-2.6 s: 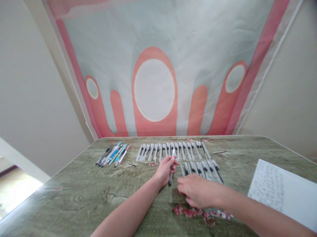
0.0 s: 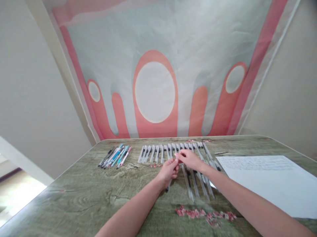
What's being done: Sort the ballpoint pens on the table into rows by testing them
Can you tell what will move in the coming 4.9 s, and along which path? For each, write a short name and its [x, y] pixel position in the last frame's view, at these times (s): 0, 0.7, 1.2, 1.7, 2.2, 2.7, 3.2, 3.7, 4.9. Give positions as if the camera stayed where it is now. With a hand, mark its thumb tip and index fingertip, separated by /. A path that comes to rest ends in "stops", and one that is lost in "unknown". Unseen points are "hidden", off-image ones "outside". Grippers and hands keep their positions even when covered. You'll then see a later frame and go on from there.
left hand: [178, 159]/[179, 164] [179, 159]/[181, 164] [172, 158]/[174, 161] [171, 157]/[174, 160] [172, 157]/[174, 160] [172, 157]/[175, 160] [176, 159]/[181, 163] [178, 160]/[183, 166] [172, 156]/[177, 160]
right hand: [176, 154]/[180, 161] [177, 154]/[181, 161] [178, 160]/[179, 161] [179, 164]/[180, 164] [182, 169]/[179, 164] [181, 164]/[180, 163] [178, 154]/[177, 156] [179, 152]/[180, 155] [187, 169]/[184, 171]

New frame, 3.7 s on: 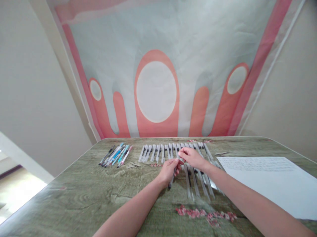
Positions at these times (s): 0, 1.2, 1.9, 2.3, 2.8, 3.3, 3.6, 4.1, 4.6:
clear pen with black tip: [174, 172] [171, 172] [168, 162] [169, 156] [169, 155] stops
left hand: [179, 160]/[184, 166] [173, 156]/[178, 160] [163, 150]/[168, 150] [164, 151]/[166, 149] [166, 152]/[166, 151] stops
right hand: [181, 152]/[181, 155] [188, 169]/[185, 170] [178, 171]/[181, 174] [177, 166]/[180, 172] [178, 163]/[181, 163] [178, 158]/[180, 165] [177, 159]/[180, 163] [177, 158]/[180, 164] [177, 160]/[179, 161]

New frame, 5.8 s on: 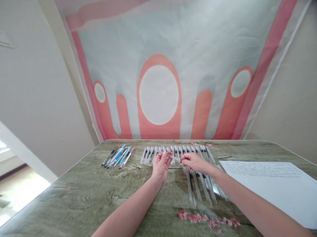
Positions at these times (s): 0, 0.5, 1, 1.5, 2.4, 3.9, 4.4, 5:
clear pen with black tip: [169, 156] [169, 156] [156, 153] [162, 157] [178, 179] [180, 183] stops
thin black ink refill: hidden hidden [177, 158] [181, 148] hidden [186, 166] [192, 156] [197, 147]
left hand: [165, 153]/[165, 155] [167, 154]/[166, 156] [156, 151]/[157, 153] [162, 154]/[163, 154] [181, 166]/[180, 170] [183, 176]/[179, 171] [184, 176]/[181, 172] [176, 165]/[174, 166]
right hand: [184, 162]/[181, 164] [181, 162]/[181, 165] [189, 162]/[191, 164] [193, 153]/[194, 156] [187, 173]/[188, 170] [188, 166]/[191, 166] [189, 164]/[192, 164] [200, 149]/[201, 151]

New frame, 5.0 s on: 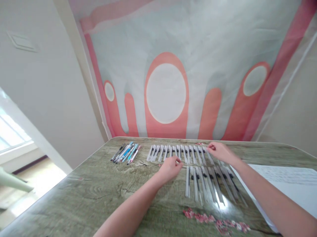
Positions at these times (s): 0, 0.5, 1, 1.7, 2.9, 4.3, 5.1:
thin black ink refill: [204, 147] [222, 147] [220, 147] [220, 147] [235, 159] stops
clear pen with black tip: hidden hidden hidden [121, 156] [182, 170] [173, 181] [171, 179]
left hand: [182, 164]/[181, 164] [141, 150]/[141, 149] [126, 152]/[125, 151] [128, 153]/[126, 154] [186, 163]/[184, 166] [182, 163]/[185, 169] [181, 164]/[181, 166]
right hand: [208, 149]/[209, 151] [224, 149]/[223, 149] [223, 149]/[223, 149] [223, 150]/[222, 150] [189, 150]/[187, 152] [182, 161]/[183, 165] [182, 163]/[180, 161]

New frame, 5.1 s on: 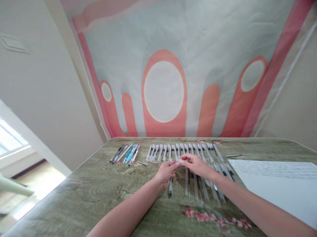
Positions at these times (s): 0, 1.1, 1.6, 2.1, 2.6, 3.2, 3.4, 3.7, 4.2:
right hand: [182, 162]/[179, 160] [185, 164]/[183, 164] [184, 169]/[182, 165] [182, 158]/[181, 162] [182, 159]/[182, 163] [183, 159]/[183, 163] [183, 159]/[183, 162] [183, 159]/[183, 163] [186, 162]/[187, 164]

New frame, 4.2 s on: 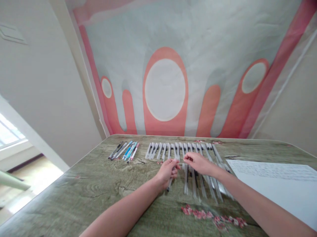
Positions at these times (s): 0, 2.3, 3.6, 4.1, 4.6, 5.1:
clear pen with black tip: [171, 176] [173, 171] [171, 154] stops
left hand: [177, 160]/[179, 162] [171, 154]/[172, 156] [170, 153]/[171, 151] [169, 153]/[169, 152] stops
right hand: [186, 160]/[187, 163] [177, 165]/[180, 181] [181, 165]/[182, 171] [183, 162]/[181, 170] stops

